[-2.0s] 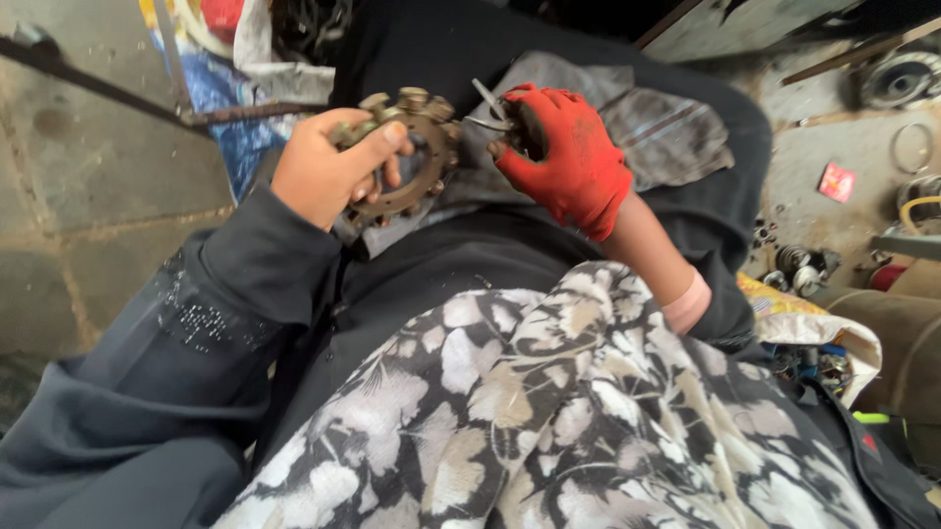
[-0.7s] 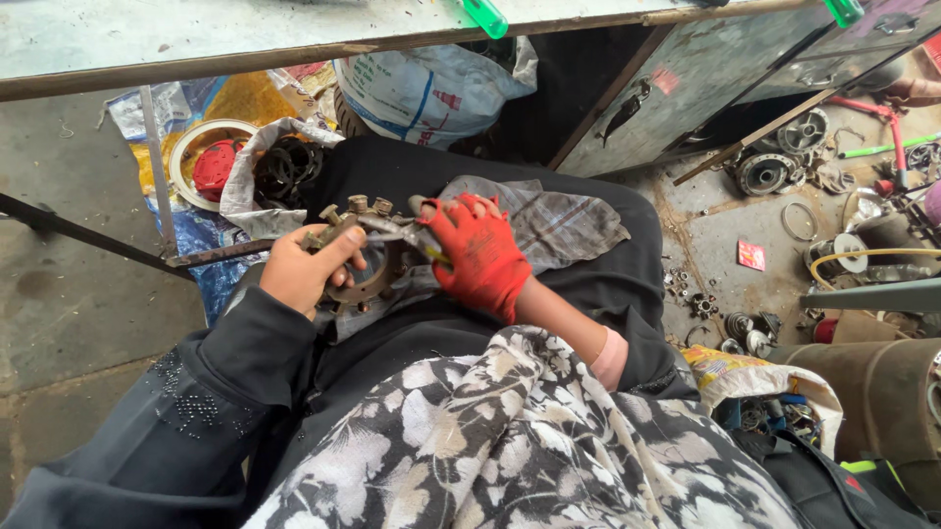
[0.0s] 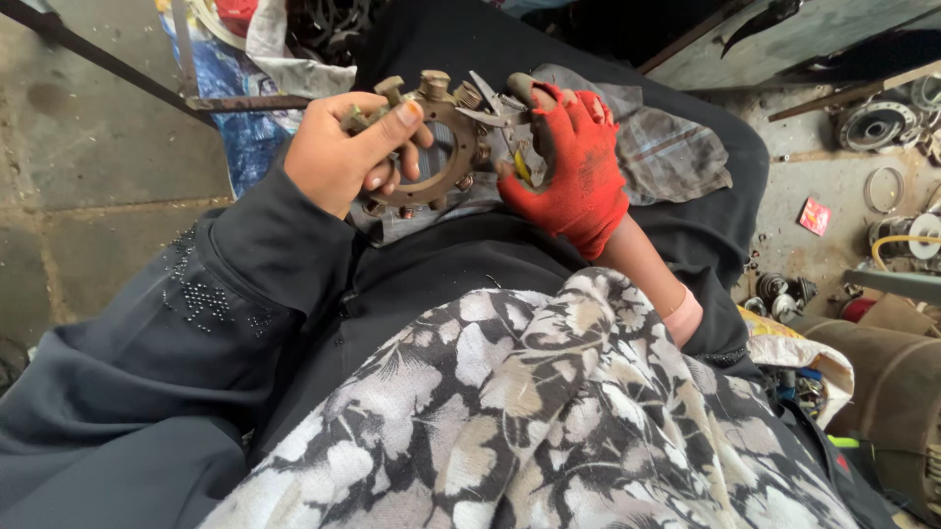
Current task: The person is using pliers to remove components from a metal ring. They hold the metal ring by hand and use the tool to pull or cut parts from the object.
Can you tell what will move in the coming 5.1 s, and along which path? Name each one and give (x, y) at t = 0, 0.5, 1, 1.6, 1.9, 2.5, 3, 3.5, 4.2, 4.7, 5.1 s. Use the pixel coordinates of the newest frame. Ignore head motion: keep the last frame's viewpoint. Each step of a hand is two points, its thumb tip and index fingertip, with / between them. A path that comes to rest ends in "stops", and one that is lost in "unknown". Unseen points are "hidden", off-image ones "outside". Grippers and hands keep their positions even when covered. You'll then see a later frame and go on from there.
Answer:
toothed metal stator ring: (413, 147) (409, 144) (410, 129) (413, 117) (427, 113) (427, 98) (418, 86) (422, 113) (424, 114) (424, 119) (429, 126)
pliers with red and yellow handles: (503, 121) (493, 122) (504, 114) (503, 115) (509, 116) (512, 109) (489, 119) (472, 132) (481, 125) (483, 127) (500, 117)
left hand: (413, 107)/(422, 144) (413, 104)/(411, 140) (395, 80)/(403, 125) (400, 88)/(405, 125) (419, 109)/(416, 130) (423, 105)/(417, 122) (418, 110)/(409, 76) (430, 129)/(414, 108) (424, 134)/(417, 130) (428, 136)/(420, 134) (434, 142)/(425, 124)
right hand: (504, 170)/(521, 85) (501, 167)/(509, 112) (507, 165)/(516, 98) (504, 155)/(516, 100) (500, 159)/(513, 97) (512, 156)/(523, 97) (494, 158)/(503, 102) (481, 172)/(482, 110) (486, 163)/(495, 104) (489, 165)/(497, 114) (502, 157)/(512, 101)

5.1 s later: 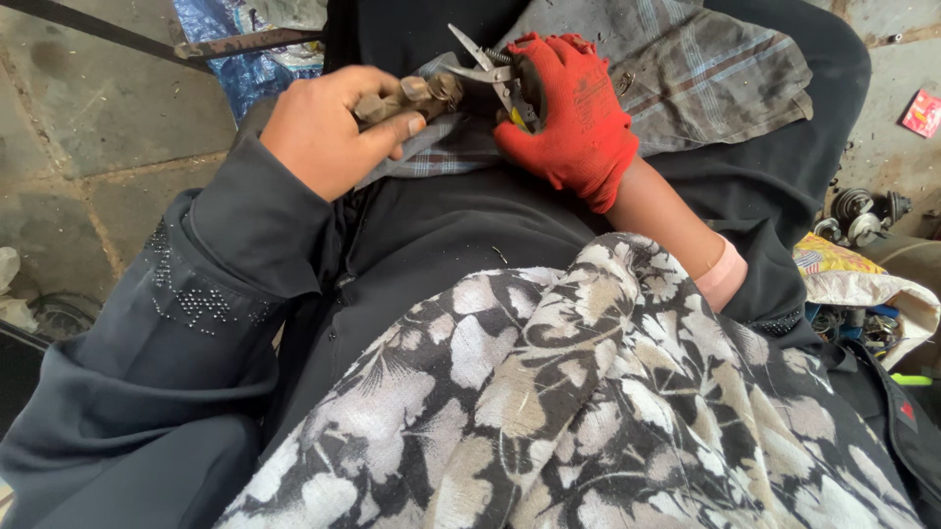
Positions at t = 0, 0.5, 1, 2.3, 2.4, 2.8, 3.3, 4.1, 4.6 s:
toothed metal stator ring: (409, 103) (409, 95) (401, 99) (442, 112) (440, 110) (433, 87) (423, 75) (387, 44) (401, 81)
pliers with red and yellow handles: (498, 78) (484, 95) (479, 99) (479, 112) (480, 104) (555, 75) (529, 102) (520, 80) (527, 107)
left hand: (416, 123)/(405, 101) (415, 119)/(410, 102) (419, 113)/(413, 109) (472, 148)/(457, 68) (469, 130)/(459, 68) (451, 115)/(441, 47) (434, 89)/(441, 51) (413, 76)/(406, 11) (427, 86)/(435, 44)
right hand: (505, 126)/(511, 55) (490, 131)/(496, 54) (492, 137)/(499, 81) (477, 154)/(491, 81) (478, 156)/(489, 79) (540, 136)/outside (558, 154)/(484, 34) (588, 138)/(500, 9) (571, 146)/(479, 31)

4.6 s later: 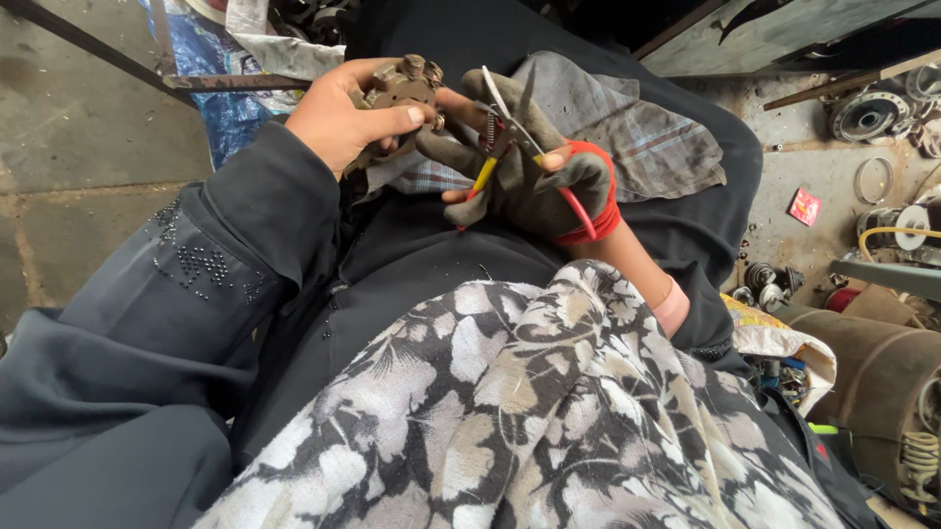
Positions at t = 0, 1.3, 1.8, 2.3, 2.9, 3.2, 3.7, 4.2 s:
toothed metal stator ring: (397, 106) (424, 119) (406, 89) (405, 93) (384, 89) (387, 87) (404, 104) (392, 105)
pliers with red and yellow handles: (512, 132) (438, 156) (439, 176) (459, 139) (497, 143) (515, 153) (481, 155) (453, 153)
left hand: (420, 112)/(428, 81) (454, 133)/(447, 52) (413, 105)/(404, 12) (429, 119)/(428, 41) (400, 73)/(371, 11) (406, 84)/(385, 21) (433, 109)/(428, 44) (416, 90)/(416, 45)
right hand: (548, 164)/(475, 71) (438, 194)/(450, 59) (453, 232)/(415, 99) (464, 182)/(457, 87) (481, 163)/(455, 94) (483, 174)/(447, 91) (454, 154)/(431, 105) (460, 202)/(422, 126)

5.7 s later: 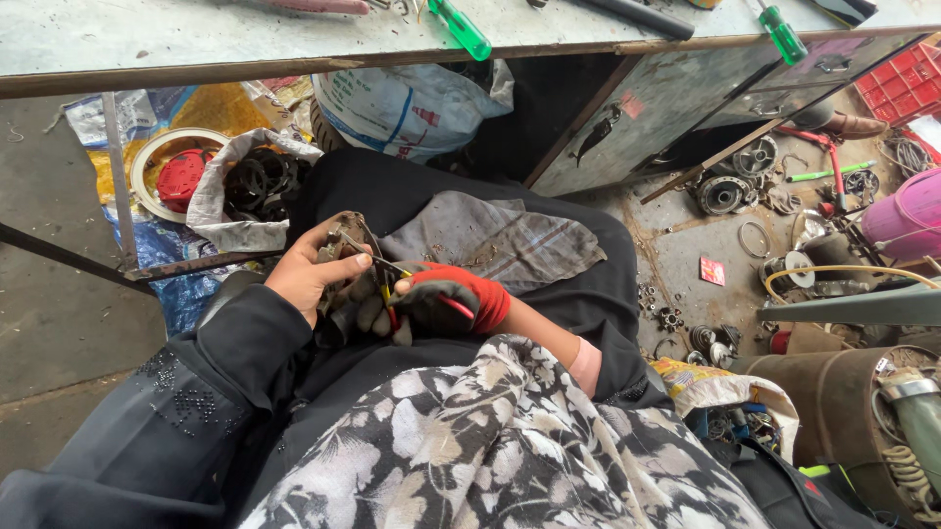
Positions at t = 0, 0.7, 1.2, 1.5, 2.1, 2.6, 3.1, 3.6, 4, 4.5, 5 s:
toothed metal stator ring: (344, 267) (327, 259) (358, 253) (357, 251) (350, 252) (355, 253) (335, 260) (329, 264) (333, 264) (336, 262) (318, 253)
pliers with red and yellow handles: (384, 269) (409, 226) (433, 199) (430, 199) (434, 200) (431, 204) (424, 214) (410, 235) (411, 238) (406, 237) (416, 241)
left hand: (362, 259)/(358, 218) (336, 240)/(335, 232) (379, 281)/(371, 231) (382, 283)/(369, 225) (372, 271)/(361, 226) (380, 276)/(369, 226) (345, 238)/(347, 240) (318, 242)/(321, 241) (316, 244)/(329, 234) (307, 239)/(316, 246) (282, 236)/(294, 249)
right hand: (409, 286)/(385, 293) (425, 277)/(386, 234) (438, 254)/(402, 221) (429, 257)/(407, 224) (443, 249)/(424, 254) (444, 250)/(429, 266) (420, 261)/(390, 214) (429, 270)/(421, 215) (428, 267)/(413, 214) (411, 277)/(402, 222) (423, 284)/(413, 221)

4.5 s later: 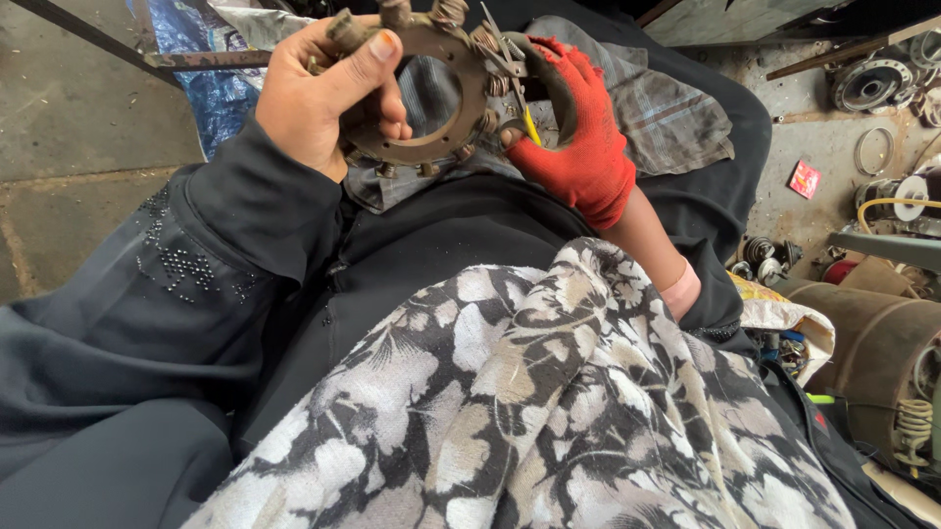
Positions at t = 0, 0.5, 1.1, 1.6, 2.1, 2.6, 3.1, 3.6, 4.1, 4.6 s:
toothed metal stator ring: (416, 88) (397, 67) (396, 72) (384, 63) (382, 59) (388, 55) (408, 49) (397, 31) (439, 26) (423, 82)
pliers with red and yellow handles: (515, 73) (527, 83) (517, 85) (523, 82) (505, 99) (504, 95) (525, 80) (512, 83) (538, 67) (526, 77)
left hand: (381, 40)/(391, 56) (349, 24)/(361, 52) (362, 49)/(379, 44) outside/(312, 52) outside/(300, 42) outside/(329, 20) (334, 2)/(385, 49) (325, 6)/(380, 37) (330, 41)/outside (334, 32)/(418, 73)
right hand: (503, 135)/(516, 48) (519, 149)/(533, 51) (524, 143)/(532, 65) (506, 143)/(533, 57) (495, 157)/(513, 66) (502, 153)/(505, 87) (503, 154)/(494, 69) (487, 158)/(486, 74) (516, 137)/(509, 76) (518, 148)/(505, 94)

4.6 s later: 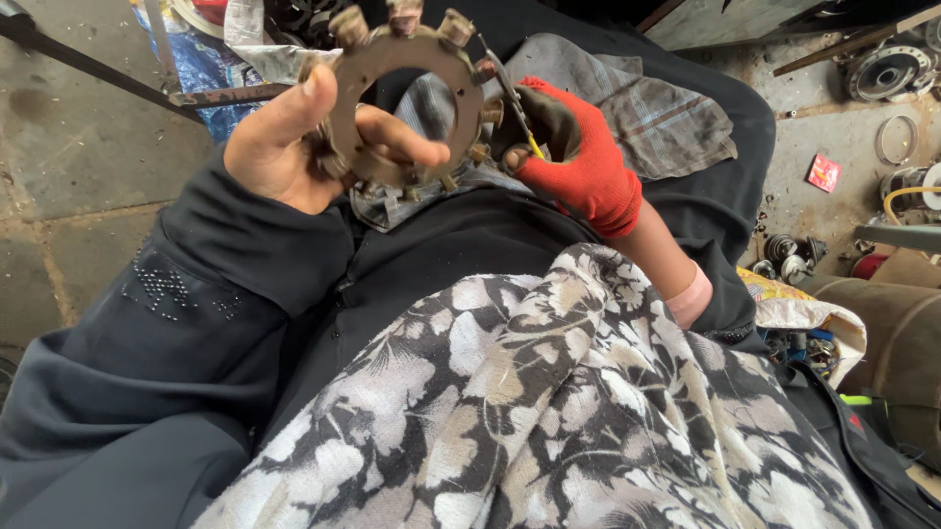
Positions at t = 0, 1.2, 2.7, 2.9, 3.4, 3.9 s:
toothed metal stator ring: (404, 109) (432, 115) (428, 141) (423, 141) (426, 182) (434, 181)
pliers with red and yellow handles: (510, 94) (517, 93) (513, 122) (512, 114) (500, 136) (521, 126)
left hand: (317, 73)/(400, 101) (381, 111)/(407, 114) (402, 128)/(431, 135) (404, 127)/(426, 144) (429, 173)/(447, 163) (425, 158)/(424, 179)
right hand: (506, 162)/(493, 111) (509, 143)/(519, 88) (517, 162)/(519, 114) (519, 144)/(539, 81) (505, 160)/(511, 100) (528, 160)/(521, 97)

